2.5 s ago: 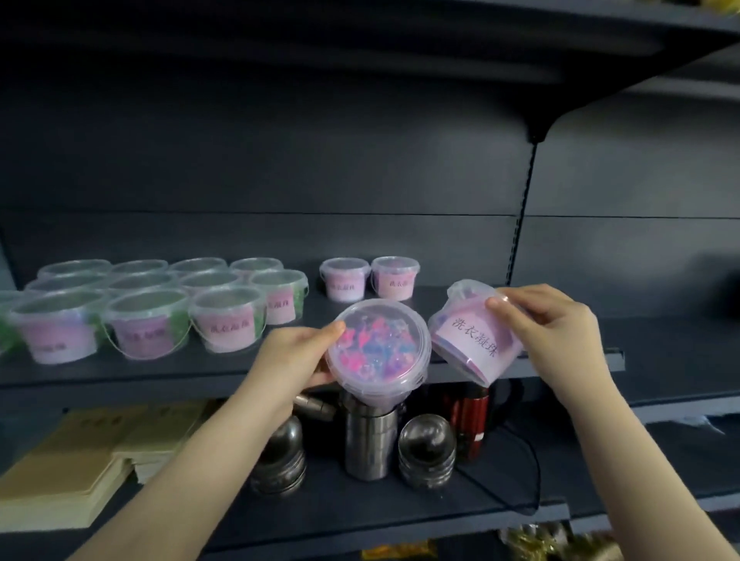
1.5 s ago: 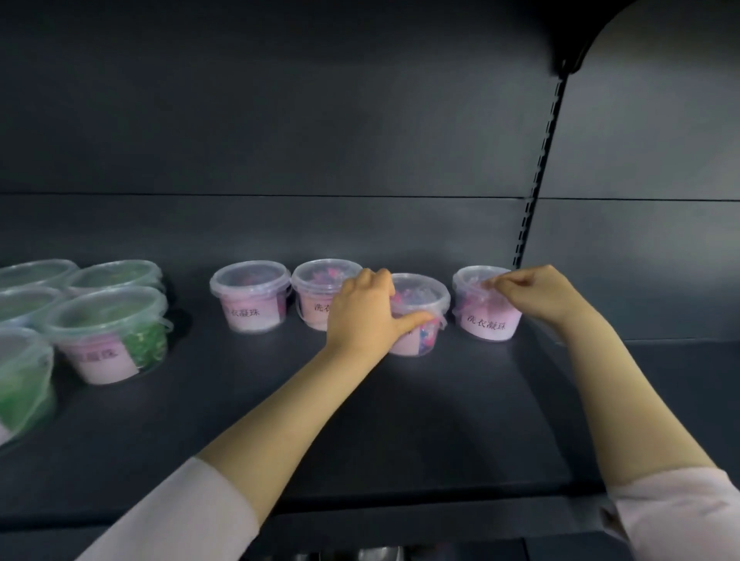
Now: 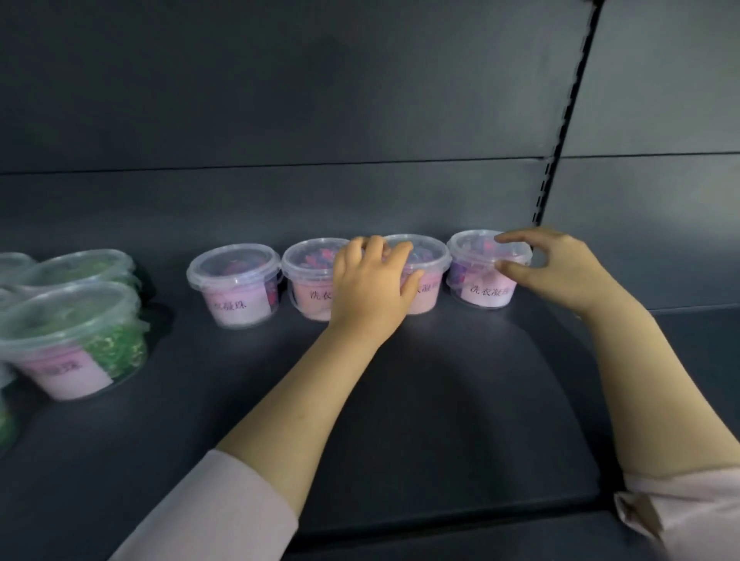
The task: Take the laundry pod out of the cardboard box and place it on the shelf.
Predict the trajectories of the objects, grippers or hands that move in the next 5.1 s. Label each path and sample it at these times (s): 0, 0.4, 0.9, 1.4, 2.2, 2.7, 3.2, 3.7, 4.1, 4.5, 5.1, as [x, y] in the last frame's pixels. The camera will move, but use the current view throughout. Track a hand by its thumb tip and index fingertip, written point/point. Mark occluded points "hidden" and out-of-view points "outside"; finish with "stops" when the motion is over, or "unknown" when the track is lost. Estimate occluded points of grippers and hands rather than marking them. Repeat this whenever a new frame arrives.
pink laundry pod tub: hidden hidden outside outside outside outside outside outside outside outside [100, 472]
pink laundry pod tub: hidden hidden outside outside outside outside outside outside outside outside [328, 443]
left hand: [412, 272]/[399, 252] [368, 321]/[364, 278] outside outside outside outside outside outside outside unknown
right hand: [500, 266]/[495, 242] [551, 350]/[562, 308] outside unknown

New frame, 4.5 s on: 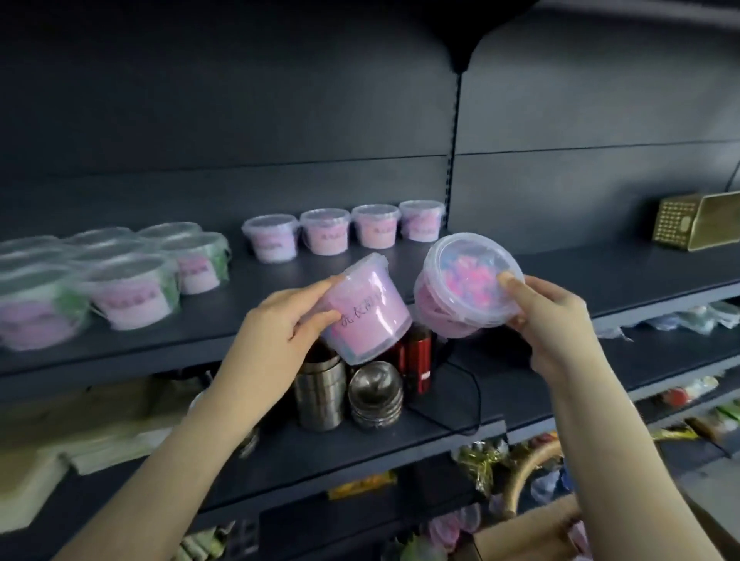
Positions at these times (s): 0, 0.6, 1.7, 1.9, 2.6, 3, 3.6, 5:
pink laundry pod tub: [363, 309] [289, 287] [306, 276] [307, 279] [306, 288] [299, 287] stops
pink laundry pod tub: [466, 285] [362, 266] [352, 242] [350, 240] [355, 236] stops
left hand: [333, 317]/[342, 273] [262, 281]/[272, 256] [282, 244]/[289, 237] [285, 245]/[290, 238] [295, 253]/[294, 241] [288, 244]/[287, 240] [279, 257]/[291, 235] [297, 243]/[288, 240]
right hand: [501, 277]/[496, 278] [381, 243]/[389, 251] [361, 233]/[357, 238] [365, 229]/[358, 235] [358, 240]/[359, 227] [359, 242]/[358, 229] [361, 238]/[359, 226] [368, 235]/[364, 228]

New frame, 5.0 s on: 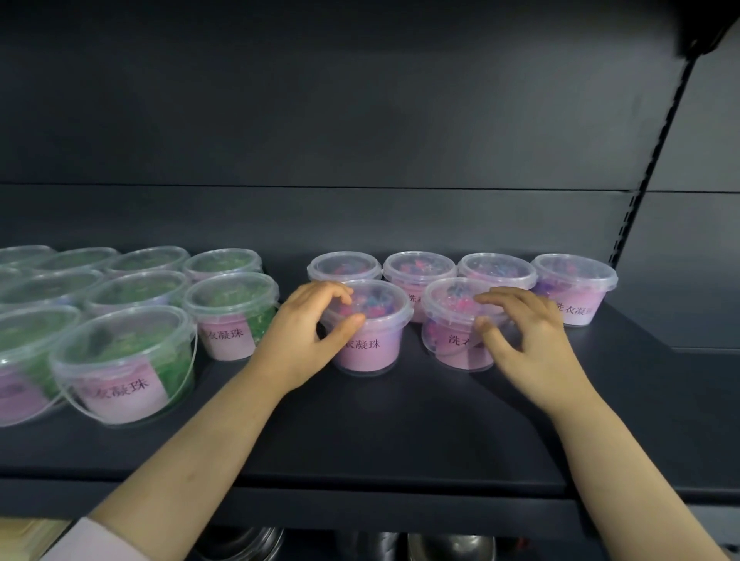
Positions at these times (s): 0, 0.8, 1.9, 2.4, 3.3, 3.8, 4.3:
pink laundry pod tub: [369, 325] [386, 320] [379, 315] stops
left hand: [359, 319]/[350, 306] [370, 318]/[377, 300] outside outside outside outside outside
right hand: [480, 322]/[472, 301] [495, 320]/[482, 299] outside unknown

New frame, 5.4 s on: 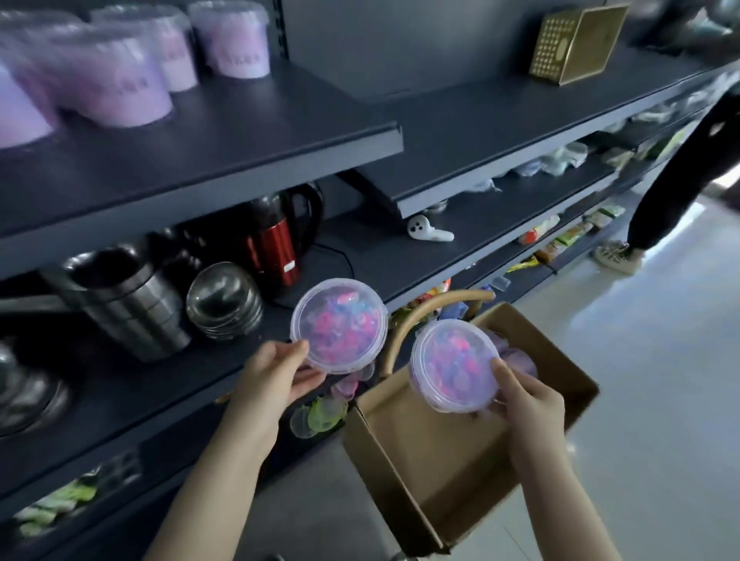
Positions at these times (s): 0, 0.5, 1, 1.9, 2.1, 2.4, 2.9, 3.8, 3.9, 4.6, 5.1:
pink laundry pod tub: [339, 326] [102, 288] [15, 150] [184, 90] [208, 87] [230, 77] [234, 66] [232, 66] [234, 66] [226, 67] [226, 67]
pink laundry pod tub: [456, 365] [274, 285] [208, 120] [292, 81] [302, 74] [314, 66] [307, 56] stops
left hand: [304, 341]/[305, 353] [16, 305]/[25, 329] outside [142, 59]/[123, 38] [175, 69]/[166, 66] [219, 46]/[190, 64] [215, 40]/[201, 62] [204, 56]/[216, 36] [206, 55]/[214, 36] [24, 62]/[21, 5] [188, 322]/[210, 283]
right hand: [493, 359]/[488, 363] [330, 281]/[325, 281] [256, 90]/[259, 111] [306, 27]/[304, 26] [323, 72]/[311, 47] [316, 58]/[312, 43] [305, 43]/[303, 34] [323, 39]/[311, 32] [322, 41]/[311, 34] [242, 57]/[247, 17] [368, 380]/[387, 334]

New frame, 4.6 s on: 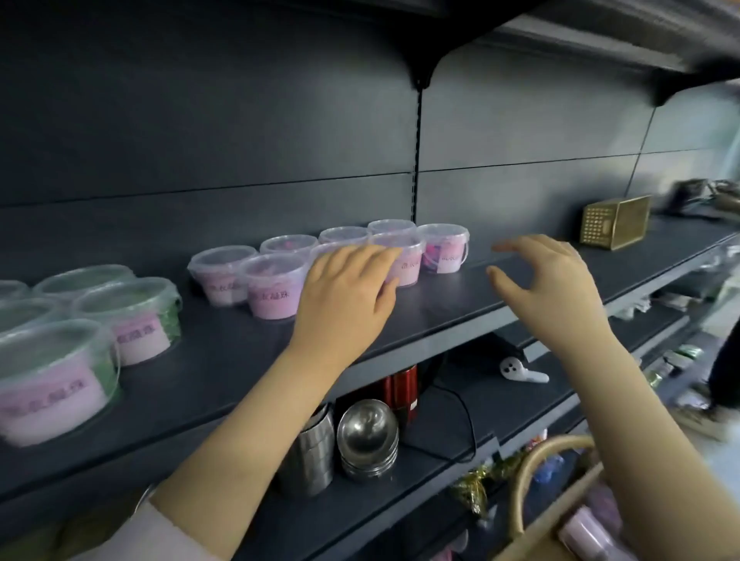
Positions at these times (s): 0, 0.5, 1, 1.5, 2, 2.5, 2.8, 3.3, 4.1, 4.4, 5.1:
pink laundry pod tub: [584, 533] [584, 533] [584, 533] [584, 533] [584, 533] [587, 533] [587, 546] [616, 538] [551, 425] [441, 410] [250, 336]
pink laundry pod tub: hidden outside outside outside outside outside outside outside [659, 430] [564, 401] [367, 304]
left hand: [387, 279]/[387, 253] [460, 439]/[465, 409] [609, 521]/[603, 503] [622, 548]/[615, 530] [587, 535]/[572, 508] [581, 528]/[569, 515] [582, 539]/[576, 531] [607, 527]/[610, 516] [536, 411]/[532, 379] [413, 401]/[417, 362] [235, 333]/[234, 299]
right hand: [495, 270]/[492, 250] [618, 495]/[621, 454] outside outside outside outside outside outside [717, 455]/[717, 422] [614, 427]/[621, 385] [386, 309]/[384, 274]

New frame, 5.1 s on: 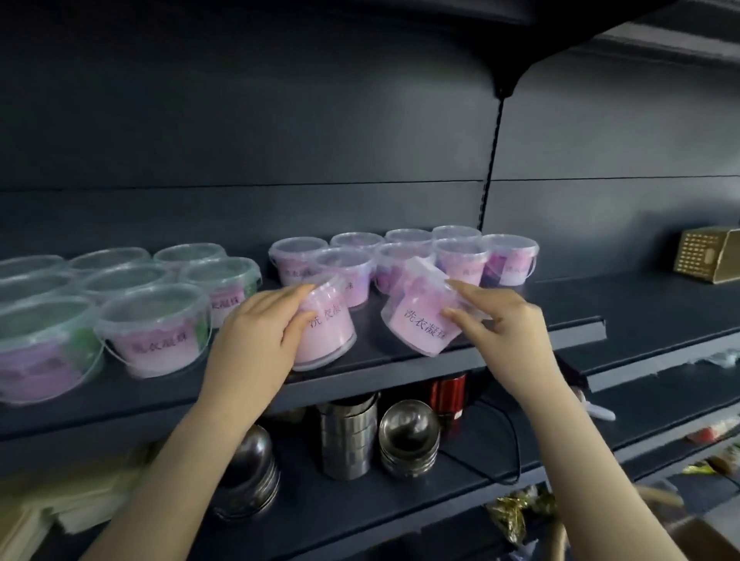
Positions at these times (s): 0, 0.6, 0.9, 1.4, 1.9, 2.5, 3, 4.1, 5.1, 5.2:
pink laundry pod tub: [318, 320] [328, 306] [330, 305] [323, 305] [320, 303] [315, 305] [315, 306] [354, 332] hidden hidden
pink laundry pod tub: [427, 308] [405, 299] [404, 297] [399, 296] [394, 295] [391, 297] [388, 297] [440, 321] hidden hidden
left hand: [306, 316]/[309, 286] [329, 312]/[333, 288] [324, 308]/[326, 282] [300, 309]/[319, 292] [308, 300]/[316, 291] [312, 301]/[312, 291] [321, 306]/[318, 295] [631, 442]/[632, 406] outside outside
right hand: [446, 315]/[448, 281] [413, 312]/[402, 288] [410, 305]/[400, 283] [411, 300]/[399, 283] [403, 295]/[398, 278] [404, 294]/[396, 284] [406, 296]/[394, 288] outside outside outside

